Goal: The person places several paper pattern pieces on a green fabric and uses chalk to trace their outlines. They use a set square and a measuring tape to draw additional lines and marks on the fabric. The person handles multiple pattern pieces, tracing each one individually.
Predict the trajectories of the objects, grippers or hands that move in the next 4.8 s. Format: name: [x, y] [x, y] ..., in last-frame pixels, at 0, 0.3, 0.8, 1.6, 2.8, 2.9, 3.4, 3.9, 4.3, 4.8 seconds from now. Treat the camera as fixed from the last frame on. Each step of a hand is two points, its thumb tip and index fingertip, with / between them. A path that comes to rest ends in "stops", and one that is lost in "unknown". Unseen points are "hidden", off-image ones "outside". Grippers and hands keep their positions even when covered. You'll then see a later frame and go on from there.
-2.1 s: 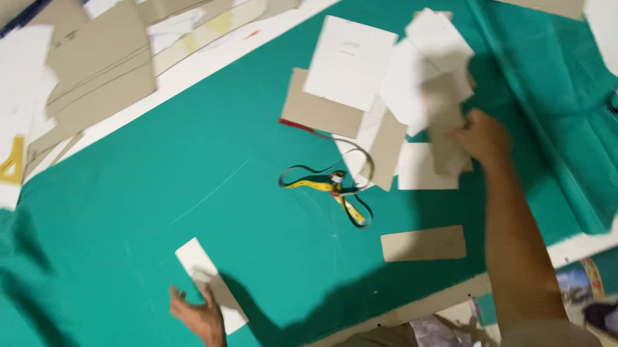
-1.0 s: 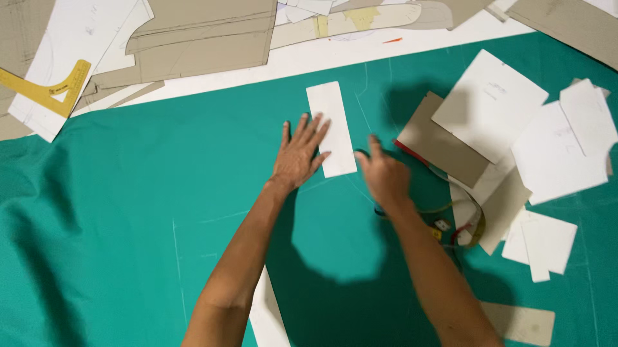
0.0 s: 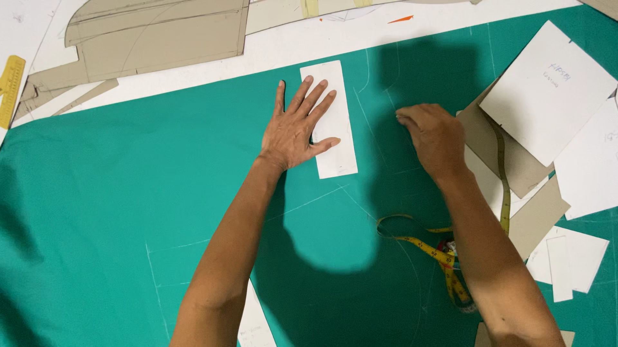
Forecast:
white tailor's chalk: [399, 116] [405, 102] [407, 145] [418, 126] [309, 68] [307, 68] [329, 66] [354, 72] [347, 70] [357, 169]
right hand: [401, 118]/[401, 114] [404, 106]/[404, 102] [417, 144]/[414, 138] [420, 130]/[422, 123] [312, 66]/[312, 64] [308, 67]/[308, 65] [337, 63]/[333, 62] [354, 71]/[362, 73] [347, 70]/[354, 76] [356, 171]/[362, 174]

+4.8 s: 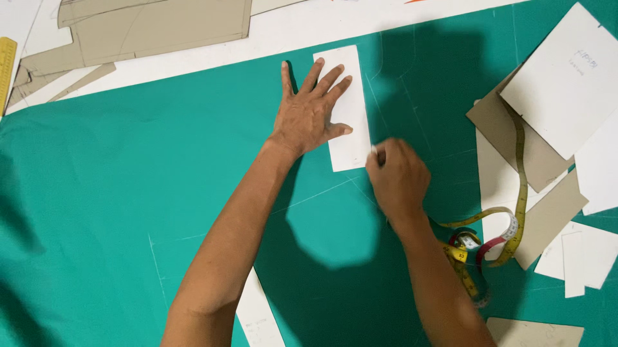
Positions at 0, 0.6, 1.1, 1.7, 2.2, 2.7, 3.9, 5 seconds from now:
white rectangular pattern piece: [344, 108] [344, 108] [344, 108] [344, 108] [344, 108] [344, 108] [328, 112] [380, 268]
white tailor's chalk: [374, 150] [335, 172] [341, 173] [379, 91] [298, 146] [313, 165] [312, 23] hidden
left hand: [351, 134]/[348, 79] [343, 140]/[345, 90] [343, 145]/[346, 93] [342, 117]/[341, 101] [356, 139]/[350, 114] [355, 142]/[342, 112] [343, 143]/[341, 108] [393, 323]/[401, 293]
right hand: [372, 153]/[379, 155] [343, 177]/[343, 171] [348, 178]/[349, 173] [387, 97]/[385, 87] [307, 138]/[299, 144] [316, 150]/[325, 152] [333, 31]/[346, 23] [599, 280]/outside

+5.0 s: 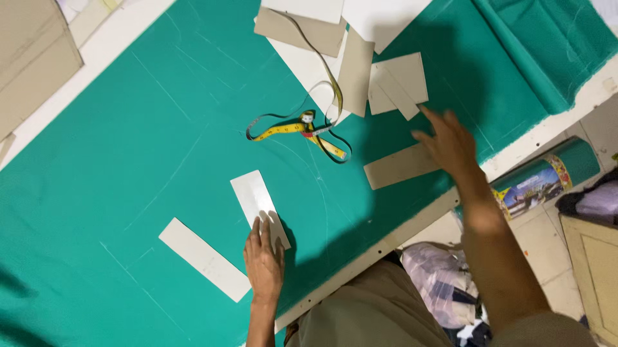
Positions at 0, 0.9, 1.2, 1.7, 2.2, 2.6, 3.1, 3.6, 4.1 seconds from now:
yellow measuring tape: [307, 128] [307, 128] [307, 128] [307, 128] [307, 128] [307, 128] [321, 119] stops
large white rectangular sheet: [304, 7] [304, 7] [304, 7] [304, 7] [304, 7] [304, 7] outside outside [280, 81]
white pattern with curved notch: [384, 17] [397, 35] [415, 88] [432, 78] [423, 100] [429, 100] [429, 100] [429, 100] [417, 92]
small white-and-brown pattern with clipped corner: hidden outside [420, 8] [431, 9] [423, 23] [374, 87] [351, 84] stops
long taped cream pattern strip: [355, 72] [376, 95] [429, 73] stops
small narrow white strip: [396, 93] [407, 122] [431, 150] stops
left hand: [277, 243]/[264, 219] [291, 198]/[276, 176] [305, 144]/[295, 120] [404, 103]/[406, 66] [399, 155]/[388, 132] [332, 88]/[322, 86] [328, 80]/[320, 69] [299, 76]/[281, 65] [248, 111]/[246, 112]
right hand: [415, 137]/[425, 109] [379, 73]/[399, 70] [409, 34]/outside [433, 39]/[459, 8] [434, 28]/[453, 12] [373, 52]/[384, 18] [348, 15]/outside outside [413, 63]/[442, 22]

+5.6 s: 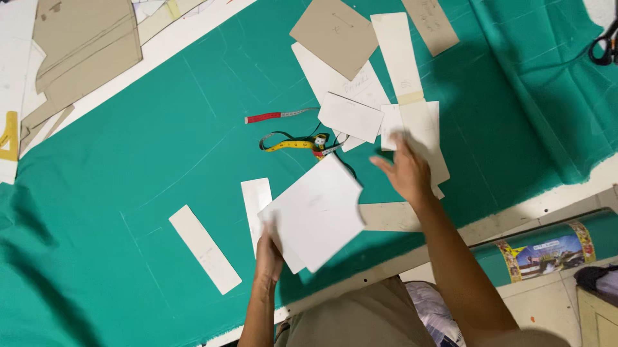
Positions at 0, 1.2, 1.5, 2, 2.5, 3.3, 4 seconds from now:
wide brown cardboard pattern: [335, 36] [325, 48] [336, 34] [325, 207] [332, 204] stops
white pattern with curved notch: [317, 212] [301, 220] [302, 198] stops
brown rectangular pattern with writing: [431, 19] [431, 19] [431, 19] [422, 3] [428, 12] [181, 103] [148, 91]
left hand: [269, 225]/[276, 222] [279, 233]/[271, 235] [268, 214]/[251, 205] [303, 206]/[302, 204] [248, 233]/[238, 231] [198, 130]/[180, 106] [191, 105]/[176, 87]
right hand: [374, 161]/[395, 141] [339, 56]/[360, 34] [371, 31]/[381, 39] [427, 37]/[467, 3] [435, 41]/[462, 31] [210, 89]/[223, 86] [186, 70]/[183, 66]

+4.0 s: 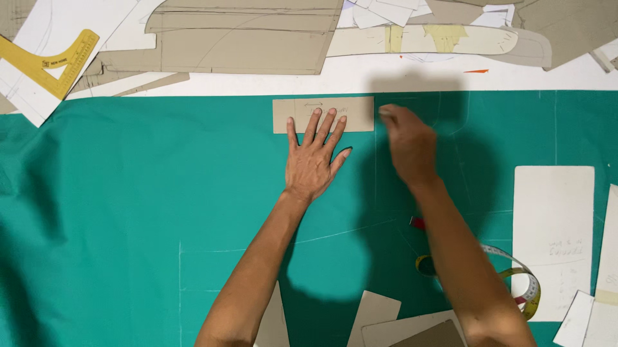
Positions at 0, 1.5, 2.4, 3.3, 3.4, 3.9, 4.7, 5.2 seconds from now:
white tailor's chalk: [383, 113] [418, 76] [299, 92] [276, 96] [280, 97] [375, 90] [315, 123] [279, 142]
left hand: [351, 152]/[344, 119] [350, 148]/[346, 117] [348, 150]/[343, 130] [349, 149]/[338, 126] [346, 152]/[339, 129] [344, 141]/[342, 113] [303, 129]/[340, 126] [290, 142]/[332, 128]
right hand: [383, 116]/[384, 109] [416, 80]/[417, 77] [303, 92]/[303, 89] [279, 97]/[278, 92] [286, 95]/[284, 91] [380, 87]/[382, 87] [282, 140]/[277, 133] [290, 146]/[289, 144]

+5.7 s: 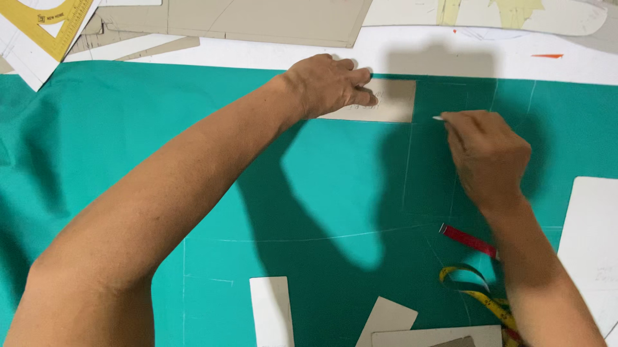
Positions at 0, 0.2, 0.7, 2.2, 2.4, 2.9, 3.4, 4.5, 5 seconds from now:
white tailor's chalk: [438, 119] [409, 129] [404, 139] [294, 111] [297, 93] [333, 58] outside hidden hidden
wide brown cardboard pattern: [454, 342] [454, 342] [454, 342] [454, 342] [454, 342] [454, 342] [454, 342] outside outside
brown rectangular pattern with writing: [361, 100] [361, 100] [358, 106] [357, 99] [357, 99] [345, 109] [349, 224] [413, 311] [413, 311]
left hand: [331, 96]/[374, 100] [340, 100]/[380, 97] [371, 144]/[376, 108] [372, 137]/[369, 111] [373, 141]/[372, 110] [366, 147]/[367, 111] [343, 243]/[337, 218] outside/[461, 335] outside/[448, 336]
right hand: [444, 121]/[446, 122] [415, 136]/[418, 127] [404, 141]/[411, 132] [295, 103]/[292, 103] [305, 82]/[299, 83] [341, 72]/[345, 60] outside outside outside

